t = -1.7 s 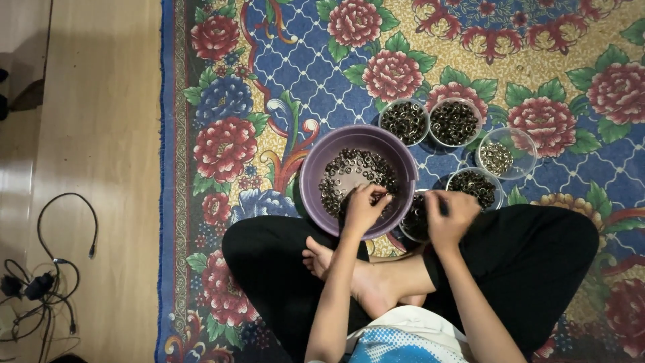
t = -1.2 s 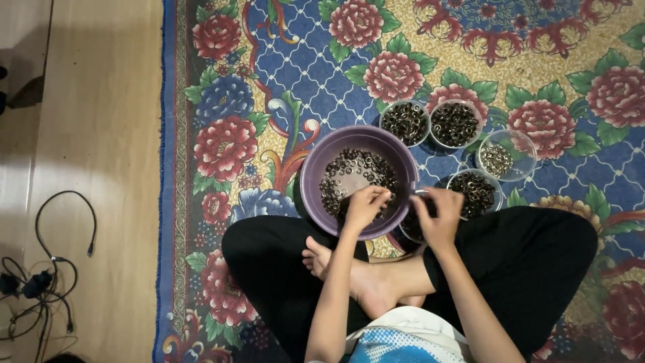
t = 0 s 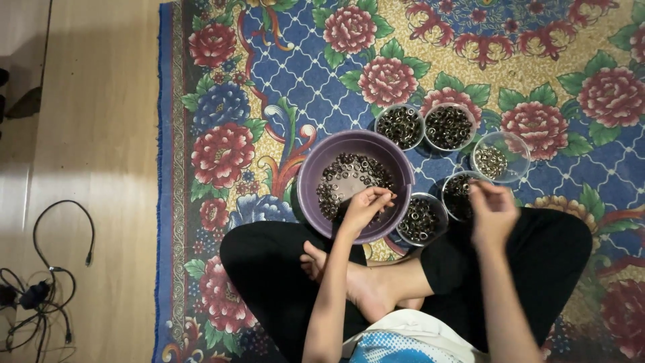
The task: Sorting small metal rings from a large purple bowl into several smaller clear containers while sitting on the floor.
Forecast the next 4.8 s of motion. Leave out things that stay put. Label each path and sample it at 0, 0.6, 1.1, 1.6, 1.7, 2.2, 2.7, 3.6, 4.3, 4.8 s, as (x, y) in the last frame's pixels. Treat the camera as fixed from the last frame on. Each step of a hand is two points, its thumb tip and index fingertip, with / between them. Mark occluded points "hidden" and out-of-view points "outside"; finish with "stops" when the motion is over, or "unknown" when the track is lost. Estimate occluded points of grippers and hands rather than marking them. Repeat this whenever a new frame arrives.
small bunch of dark metal rings: hidden hidden hidden hidden hidden (375, 205) (385, 199) (399, 195) stops
left hand: (389, 196)/(391, 193) (390, 197)/(391, 194) (390, 198)/(390, 194) (397, 207)/(395, 196) (398, 208)/(398, 196) (381, 208)/(378, 203) (385, 196)/(385, 193) (398, 208)/(394, 194) (393, 202)/(394, 194) (388, 198)/(391, 194)
right hand: (470, 187)/(480, 185) (509, 182)/(506, 172) (512, 169)/(517, 165) (405, 214)/(405, 197) (398, 211)/(396, 207) (458, 193)/(470, 182) (399, 206)/(397, 190) (407, 198)/(402, 187) (405, 194)/(397, 189) (408, 191)/(400, 191)

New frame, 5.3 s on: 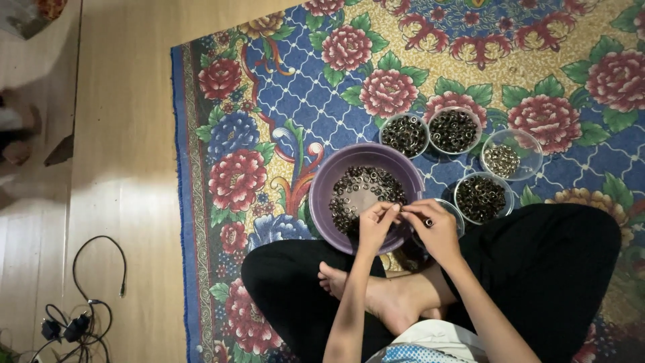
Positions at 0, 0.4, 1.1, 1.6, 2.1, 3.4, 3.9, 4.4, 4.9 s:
small bunch of dark metal rings: (401, 211) (467, 197) hidden hidden hidden hidden hidden hidden hidden
left hand: (397, 206)/(399, 205) (433, 205)/(431, 203) (389, 222)/(384, 213) (389, 214)/(388, 210) (390, 214)/(388, 204) (398, 203)/(401, 206) (395, 212)/(394, 209) (399, 207)/(400, 200) (398, 208)/(400, 203)
right hand: (404, 213)/(403, 208) (469, 196)/(469, 194) (437, 225)/(444, 211) (405, 261)/(410, 268) (402, 241)/(409, 244) (412, 206)/(406, 201) (467, 210)/(461, 202) (407, 212)/(403, 197) (412, 211)/(411, 200)

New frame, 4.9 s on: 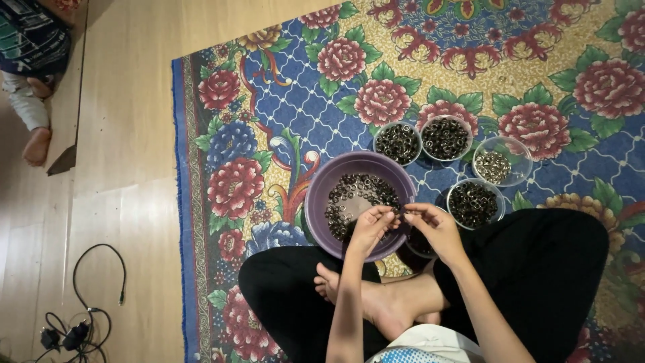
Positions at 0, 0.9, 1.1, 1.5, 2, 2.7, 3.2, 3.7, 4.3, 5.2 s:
small bunch of metal rings: (400, 213) (404, 219) (403, 220) (409, 216) (403, 214) (429, 224) (482, 202) hidden hidden hidden
small bunch of metal rings: hidden hidden hidden hidden hidden hidden hidden hidden (382, 222) (400, 216)
left hand: (393, 214)/(395, 208) (405, 219)/(406, 217) (405, 220)/(406, 219) (398, 214)/(405, 211) (404, 221)/(404, 204) (392, 221)/(389, 210) (389, 224)/(389, 221) (395, 215)/(393, 201) (391, 226)/(385, 217) (398, 214)/(400, 213)
right hand: (406, 217)/(405, 206) (451, 206)/(453, 199) (443, 208)/(448, 195) (415, 217)/(410, 211) (409, 227)/(403, 218) (427, 230)/(422, 220) (481, 201)/(488, 196) (447, 206)/(449, 198) (441, 209)/(439, 205) (406, 220)/(404, 213)

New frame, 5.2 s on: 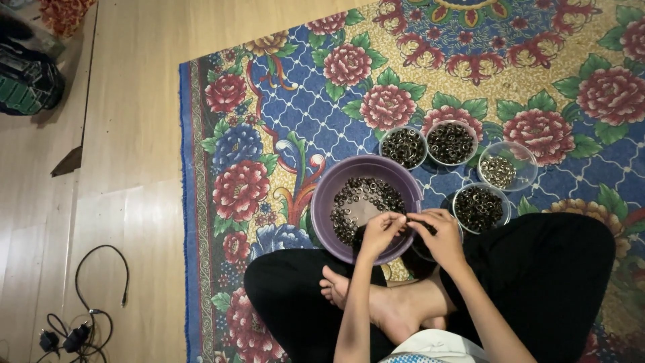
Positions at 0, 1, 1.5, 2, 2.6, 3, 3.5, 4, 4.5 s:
small bunch of metal rings: hidden hidden hidden hidden hidden hidden (390, 215) (395, 217) (404, 219)
left hand: (404, 218)/(405, 217) (408, 220)/(412, 216) (404, 218)/(408, 213) (406, 225)/(402, 218) (390, 230)/(391, 230) (393, 226)/(391, 227) (392, 214)/(393, 213) (396, 215)/(398, 214) (401, 218)/(403, 213)
right hand: (412, 224)/(410, 217) (411, 228)/(409, 217) (429, 222)/(431, 206) (437, 214)/(436, 214) (485, 201)/(488, 191) (470, 197)/(472, 192) (503, 182)/(505, 179) (409, 223)/(407, 207) (408, 224)/(409, 219)

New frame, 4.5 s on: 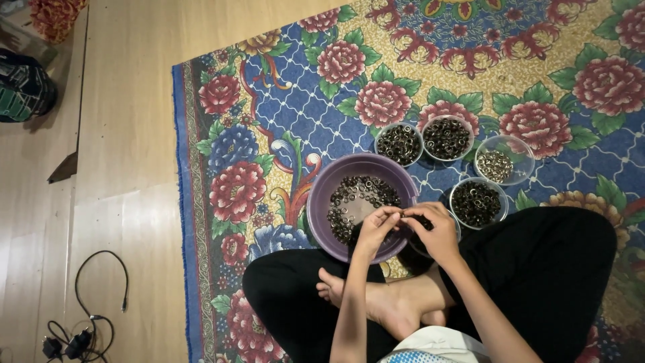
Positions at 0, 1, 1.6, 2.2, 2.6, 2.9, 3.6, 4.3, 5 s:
small bunch of metal rings: (401, 215) (494, 191) hidden hidden hidden hidden hidden hidden hidden
small bunch of metal rings: hidden hidden (383, 217) (391, 215) (400, 217) (405, 215) (492, 198) hidden hidden
small bunch of metal rings: hidden hidden hidden hidden hidden hidden (384, 221) (392, 217) (405, 222)
left hand: (398, 214)/(401, 209) (385, 209)/(386, 206) (393, 222)/(387, 212) (393, 214)/(391, 209) (398, 215)/(400, 210) (403, 218)/(404, 214) (393, 223)/(390, 213) (395, 217)/(392, 212) (406, 221)/(406, 215)
right hand: (405, 219)/(406, 214) (499, 189)/(494, 192) (457, 214)/(462, 207) (426, 217)/(422, 210) (404, 226)/(401, 211) (407, 223)/(403, 210) (491, 201)/(494, 193) (426, 225)/(424, 216) (409, 224)/(409, 217)

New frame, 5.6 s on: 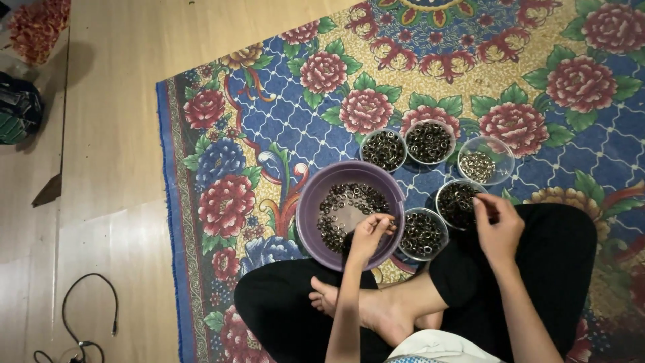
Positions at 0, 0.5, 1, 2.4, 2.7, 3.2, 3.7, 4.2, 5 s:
small bunch of metal rings: (391, 224) (432, 217) hidden hidden hidden hidden hidden hidden hidden
small bunch of metal rings: hidden hidden (373, 224) (398, 230) (399, 231) (450, 219) (478, 204) (473, 199) hidden
left hand: (386, 220)/(392, 217) (434, 213)/(437, 212) (385, 228)/(375, 221) (400, 232)/(399, 222) (401, 231)/(400, 220) (396, 225)/(395, 215) (392, 220)/(395, 212) (381, 224)/(385, 222) (391, 217)/(388, 211)
right hand: (476, 199)/(478, 195) (486, 196)/(489, 193) (451, 209)/(451, 205) (403, 233)/(402, 232) (404, 234)/(404, 232) (450, 218)/(457, 219) (480, 205)/(481, 202) (474, 208)/(474, 196) (434, 218)/(437, 215)

